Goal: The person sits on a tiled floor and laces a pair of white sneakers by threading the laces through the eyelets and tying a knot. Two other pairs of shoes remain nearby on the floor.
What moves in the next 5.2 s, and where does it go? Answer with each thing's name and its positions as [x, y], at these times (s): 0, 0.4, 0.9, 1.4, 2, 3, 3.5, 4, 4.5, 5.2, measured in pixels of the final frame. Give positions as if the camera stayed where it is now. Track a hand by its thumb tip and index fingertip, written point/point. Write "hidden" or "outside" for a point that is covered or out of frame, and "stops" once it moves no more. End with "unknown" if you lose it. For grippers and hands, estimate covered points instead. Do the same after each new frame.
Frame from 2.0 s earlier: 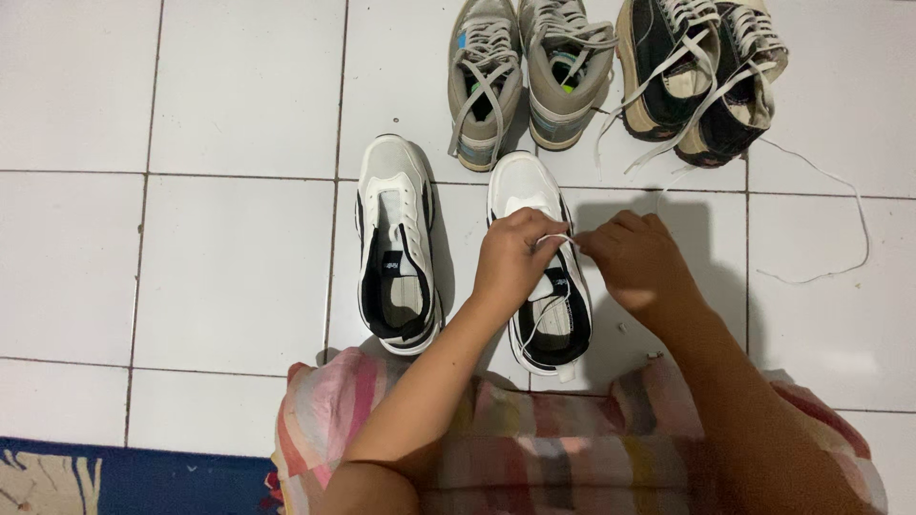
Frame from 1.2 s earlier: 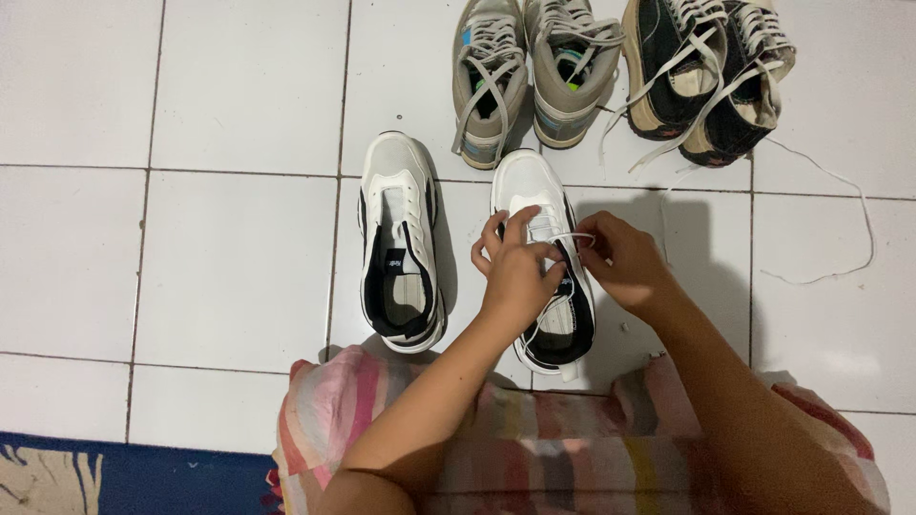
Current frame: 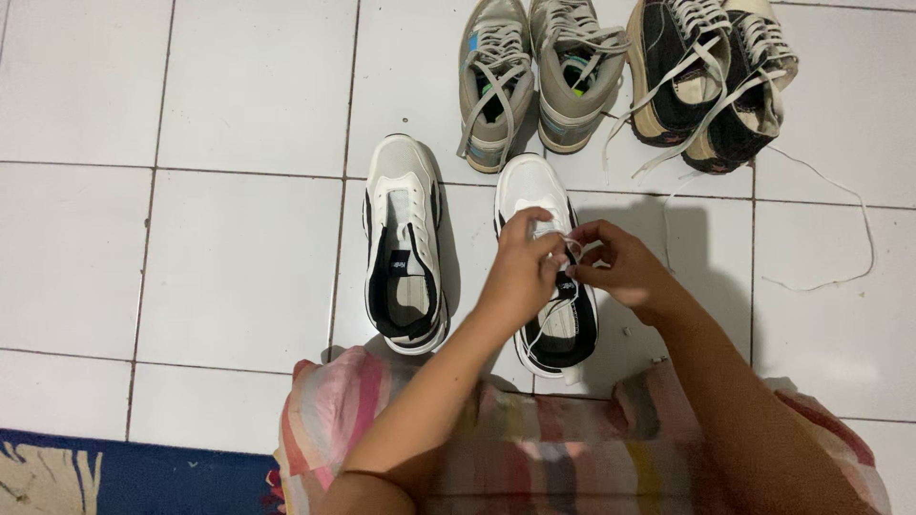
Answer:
white shoelace: [563, 253] [555, 258] [553, 262] [556, 263] [551, 256] [546, 243] [540, 248] [540, 251] [540, 252] [563, 249]
left hand: [560, 259]/[563, 250] [553, 251]/[547, 250] [558, 240]/[559, 236] [568, 267]/[558, 269] [545, 215]/[552, 208] [516, 260]/[527, 241] [526, 257]/[517, 256] [529, 260]/[517, 259] [529, 263]/[518, 262] [546, 268]/[541, 242]
right hand: [572, 273]/[570, 242] [571, 272]/[568, 244] [569, 275]/[568, 250] [570, 275]/[576, 259] [573, 279]/[582, 261] [557, 238]/[559, 234] [561, 265]/[566, 253] [553, 277]/[552, 267] [551, 277]/[549, 267] [601, 242]/[607, 239]

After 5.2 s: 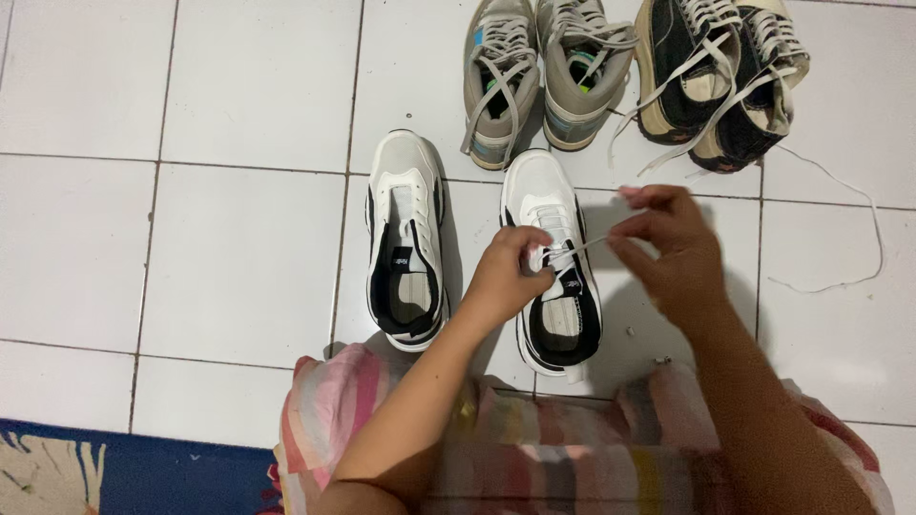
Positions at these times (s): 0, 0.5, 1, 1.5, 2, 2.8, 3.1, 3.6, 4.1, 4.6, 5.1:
left hand: [550, 270]/[546, 243] [572, 256]/[574, 251] [546, 270]/[558, 243] [567, 284]/[565, 275] [576, 286]/[575, 278] [579, 283]/[579, 276] [580, 285]/[576, 278] [559, 294]/[558, 285] [563, 286]/[549, 271] [545, 287]/[553, 279] [536, 265]/[542, 258]
right hand: [607, 244]/[613, 241] [583, 266]/[576, 236] [610, 264]/[604, 261] [616, 279]/[605, 272] [598, 263]/[593, 258] [593, 269]/[595, 271] [593, 274]/[592, 271] [581, 291]/[587, 262] [578, 285]/[593, 271] [580, 283]/[594, 272] [570, 282]/[570, 255]

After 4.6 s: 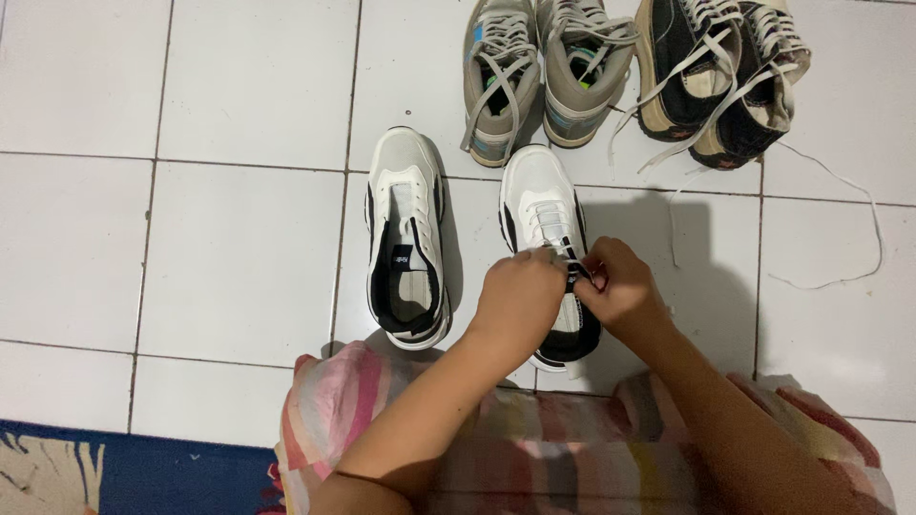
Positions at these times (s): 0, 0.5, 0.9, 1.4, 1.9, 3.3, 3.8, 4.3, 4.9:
left hand: [543, 283]/[551, 275] [534, 261]/[540, 254] [544, 265]/[543, 263] [541, 260]/[536, 259] [533, 269]/[529, 267] [553, 301]/[541, 247] [555, 296]/[540, 270] [555, 293]/[535, 273] [557, 310]/[531, 296]
right hand: [578, 279]/[592, 268] [568, 278]/[567, 251] [556, 265]/[556, 254] [557, 283]/[562, 273] [556, 282]/[557, 272] [569, 293]/[578, 283] [577, 286]/[571, 268] [577, 287]/[575, 276] [582, 300]/[595, 250]

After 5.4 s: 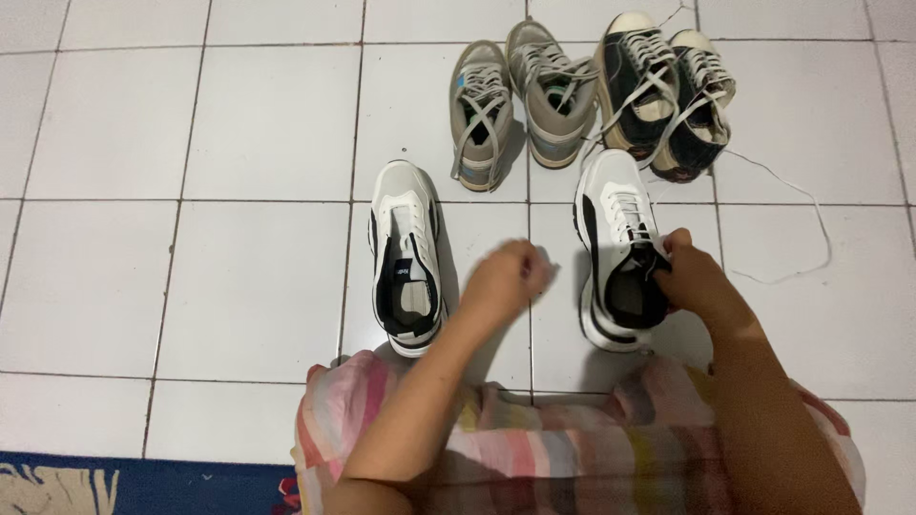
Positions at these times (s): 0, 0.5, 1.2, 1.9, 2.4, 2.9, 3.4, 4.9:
white sneaker with black trim: [620, 250] [641, 274] stops
white sneaker with black trim: [406, 257] [420, 262] [468, 285] [486, 337] [486, 337] [486, 337] [502, 312] [507, 295]
white shoelace: [630, 223] [647, 253] stops
white shoelace: [820, 217] [820, 217] [811, 248] [759, 248] [583, 283] [452, 256] [499, 201] [484, 190]
left hand: [550, 269]/[534, 267] [394, 275]/[392, 272] [455, 299]/[444, 293] [521, 318]/[486, 251] [446, 261]/[462, 255] [330, 205]/[336, 207] [503, 258]/[501, 255] [521, 265]/[517, 261]
right hand: [657, 272]/[665, 248] [748, 254]/[743, 242] [682, 274]/[684, 275] [712, 225]/[715, 221] [777, 313]/[755, 309] [595, 280]/[588, 279] [544, 247]/[545, 244] [533, 244]/[535, 243]

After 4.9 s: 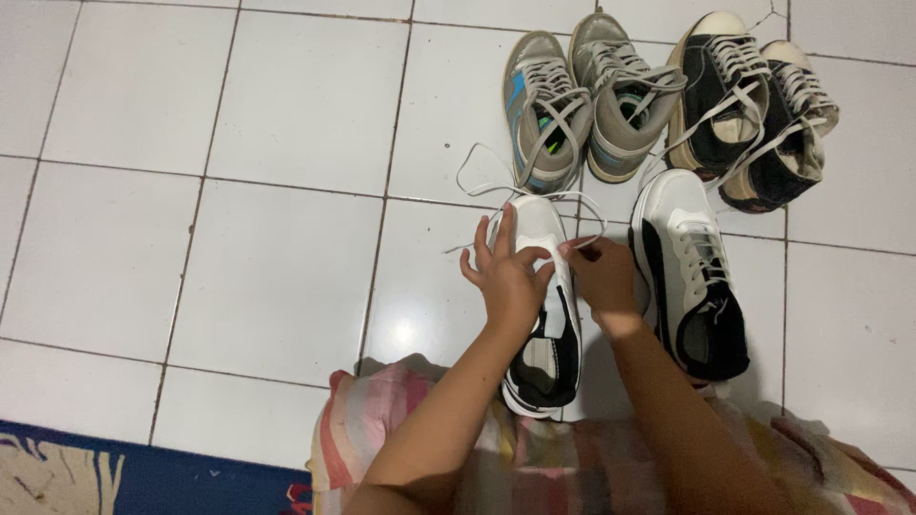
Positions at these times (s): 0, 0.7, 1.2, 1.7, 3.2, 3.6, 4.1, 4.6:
white shoelace: [515, 190] [498, 186] [544, 203] [555, 213] [520, 215] stops
left hand: [552, 272]/[549, 268] [540, 246]/[536, 247] [531, 242]/[532, 236] [477, 254]/[480, 254] [516, 253]/[505, 251] [517, 253]/[511, 247] stops
right hand: [564, 250]/[565, 249] [549, 279]/[560, 239] [560, 256]/[550, 246] [627, 231]/[595, 246] [539, 266]/[544, 259] [535, 269]/[543, 259] [535, 269]/[540, 261] [537, 263]/[545, 268]

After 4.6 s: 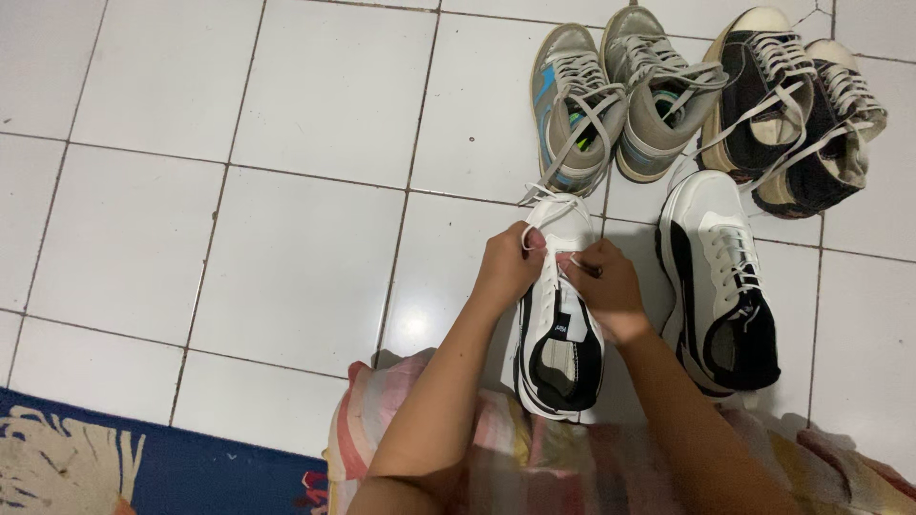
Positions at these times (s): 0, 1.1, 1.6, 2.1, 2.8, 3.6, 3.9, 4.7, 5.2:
white shoelace: [548, 212] [547, 215] [549, 216] [571, 218] [566, 219] [566, 226] [563, 228] stops
left hand: [541, 249]/[536, 244] [542, 251]/[537, 249] [542, 256]/[536, 246] [547, 258]/[546, 250] [541, 258]/[540, 256] [542, 265]/[539, 259] [543, 268]/[542, 258] [547, 265]/[545, 260] [551, 265]/[550, 261]

